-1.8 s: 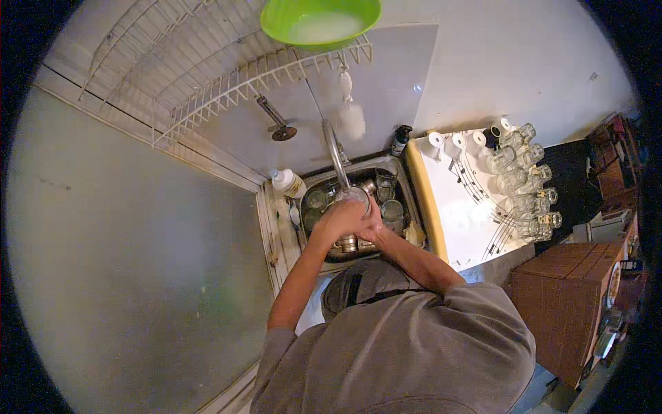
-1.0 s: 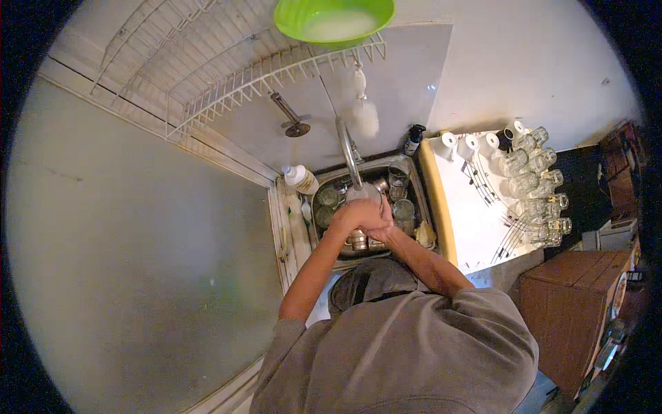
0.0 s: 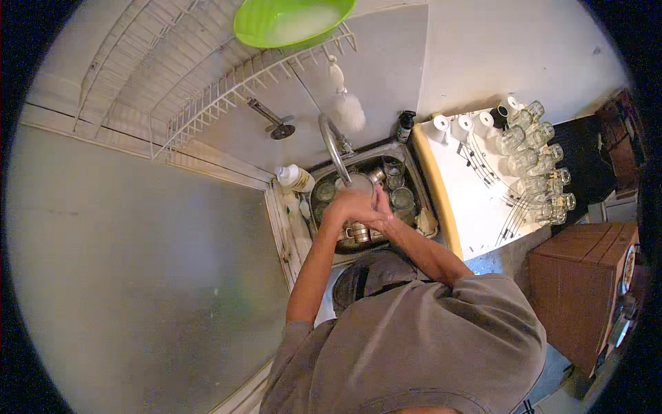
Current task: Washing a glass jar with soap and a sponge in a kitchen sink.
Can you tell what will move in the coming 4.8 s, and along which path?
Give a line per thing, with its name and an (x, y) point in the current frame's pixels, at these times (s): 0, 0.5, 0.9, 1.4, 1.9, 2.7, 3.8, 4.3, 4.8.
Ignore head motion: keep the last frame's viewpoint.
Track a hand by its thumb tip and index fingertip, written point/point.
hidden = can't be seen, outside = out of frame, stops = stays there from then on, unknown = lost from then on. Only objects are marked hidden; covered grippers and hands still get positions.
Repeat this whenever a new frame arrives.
clear glass jar: (358, 189) (361, 196) (359, 196) (359, 205) (358, 204) (365, 202) (353, 190) (353, 192) (353, 195)
left hand: (384, 212)/(362, 205) (341, 177)/(375, 189) (325, 189)/(349, 183) (328, 190)/(348, 189) (333, 190)/(352, 186) (339, 180)/(367, 189) (373, 194)/(343, 175) (363, 189)/(345, 178) (366, 190)/(348, 182)
right hand: (375, 183)/(352, 186) (379, 174)/(369, 178) (381, 173)/(356, 183) (370, 187)/(351, 193) (368, 176)/(352, 185) (371, 191)/(368, 183) (368, 171)/(366, 169) (350, 216)/(357, 187) (348, 205)/(355, 195)

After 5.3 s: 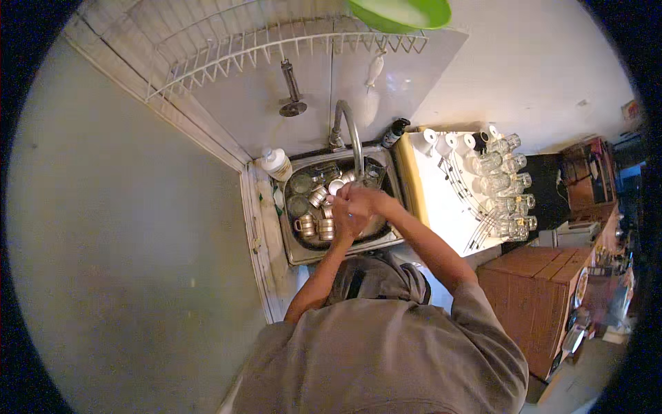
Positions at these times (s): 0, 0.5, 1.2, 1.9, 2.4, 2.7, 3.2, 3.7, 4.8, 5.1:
clear glass jar: (354, 199) (354, 199) (351, 180) (341, 183) (352, 182) (345, 186) (351, 190) stops
left hand: (372, 209)/(352, 185) (358, 207)/(345, 188) (367, 191)/(352, 171) (334, 176)/(341, 175) (371, 204)/(353, 173) (363, 204)/(339, 177) (368, 208)/(339, 179) (358, 207)/(338, 183) (368, 203)/(343, 175) (368, 204)/(346, 178)
right hand: (330, 202)/(343, 206) (340, 224)/(350, 215) (342, 196)/(360, 198) (348, 202)/(348, 193) (358, 205)/(357, 198) (356, 210)/(354, 201) (354, 211)/(356, 203) (350, 209)/(360, 205) (370, 179)/(363, 173) (362, 184)/(342, 189)

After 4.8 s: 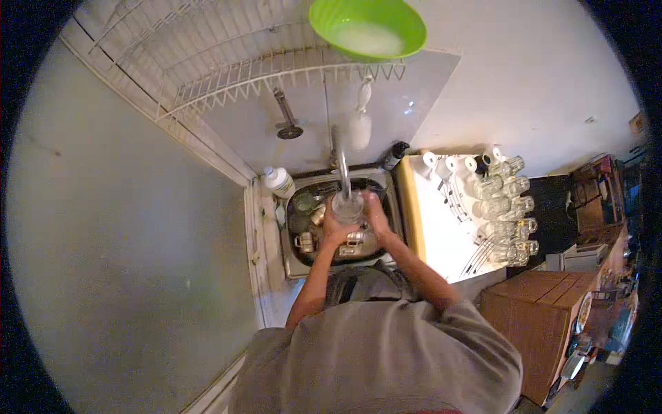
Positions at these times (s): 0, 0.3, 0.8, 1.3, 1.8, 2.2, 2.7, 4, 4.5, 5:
left hand: (358, 224)/(335, 196) (357, 225)/(337, 199) (357, 225)/(351, 223) (338, 195)/(350, 202) (321, 197)/(322, 206) (327, 201)/(331, 209) (334, 206)/(343, 209) (334, 202)/(340, 207) (327, 198)/(333, 202) (312, 199)/(319, 208)
right hand: (361, 200)/(356, 194) (354, 205)/(336, 209) (361, 206)/(350, 211) (356, 202)/(361, 200) (340, 213)/(348, 203) (344, 218)/(351, 204) (350, 219)/(354, 208) (351, 217)/(354, 199) (347, 213)/(346, 198) (341, 213)/(341, 197)

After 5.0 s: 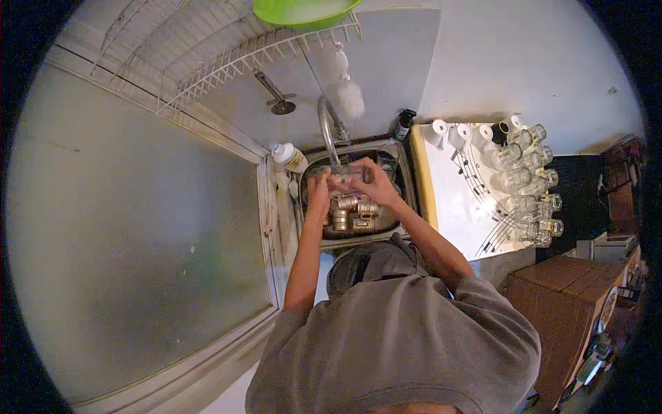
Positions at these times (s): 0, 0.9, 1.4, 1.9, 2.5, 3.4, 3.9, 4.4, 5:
clear glass jar: (350, 178) (355, 189) (349, 191) (346, 188) (353, 187) (362, 180) (358, 175) (337, 176) (334, 187)
left hand: (321, 170)/(328, 179) (344, 188)/(355, 182) (341, 180)/(352, 177) (328, 169)/(330, 184) (354, 196)/(348, 180) (371, 196)/(360, 160) (368, 183)/(353, 155) (336, 175)/(328, 164) (317, 189)/(330, 184)
right hand: (347, 183)/(347, 167) (343, 202)/(351, 183) (333, 202)/(347, 174) (352, 180)/(353, 177) (366, 174)/(348, 179) (369, 175)/(354, 177) (367, 164)/(350, 168) (355, 167)/(356, 170) (335, 176)/(341, 168)

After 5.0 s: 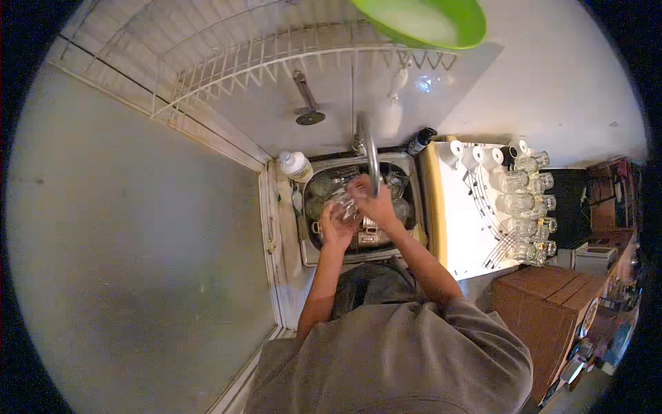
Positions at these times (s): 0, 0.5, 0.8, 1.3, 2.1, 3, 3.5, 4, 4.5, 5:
clear glass jar: (348, 204) (356, 212) (354, 226) (359, 241) (459, 286) (481, 257) (507, 190) (509, 182) (511, 185) (507, 181)
left hand: (329, 205)/(341, 200) (359, 215)/(349, 202) (357, 211)/(366, 214) (357, 223)/(363, 227) (424, 245)/(426, 247) (389, 243)/(393, 243) (357, 266)/(360, 257) (374, 283)/(378, 272) (378, 274)/(380, 259) (357, 260)/(365, 252)
right hand: (351, 193)/(356, 185) (369, 206)/(364, 204) (392, 153)/(369, 158) (371, 224)/(376, 206) (434, 288)/(454, 269) (456, 253)/(474, 239) (483, 191)/(497, 179) (485, 185)/(498, 173) (486, 189)/(499, 169) (492, 185)/(500, 167)

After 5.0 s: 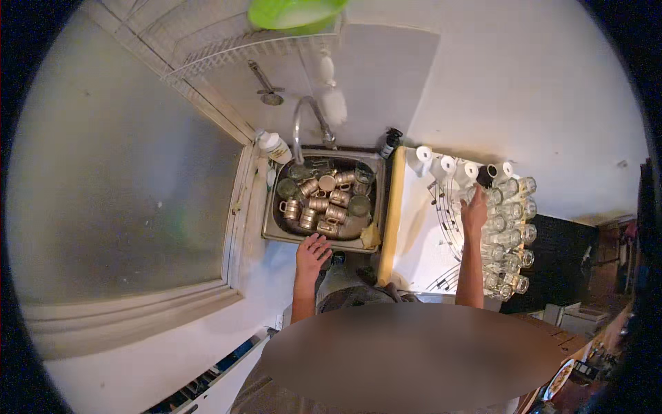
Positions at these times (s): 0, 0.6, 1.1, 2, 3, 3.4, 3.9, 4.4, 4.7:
clear glass jar: (473, 195) (458, 194) stops
clear glass jar: (362, 180) (362, 180) (367, 186) (330, 187) (318, 179) (319, 177) (324, 173) (326, 174) (320, 178)
left hand: (305, 238)/(317, 235) (291, 222)/(303, 223) (296, 223)/(301, 226) (334, 206)/(327, 186) (334, 195)/(321, 175) (334, 194)/(322, 175) (338, 192)/(328, 172) (337, 194)/(327, 174) (333, 195)/(322, 174)
right hand: (463, 201)/(475, 184) (362, 189)/(368, 169) (368, 184)/(371, 184) (347, 147)/(345, 143) (354, 157)/(339, 158) (333, 154)/(334, 145) (331, 155)/(332, 147) (328, 154)/(332, 145) (333, 151)/(332, 146)

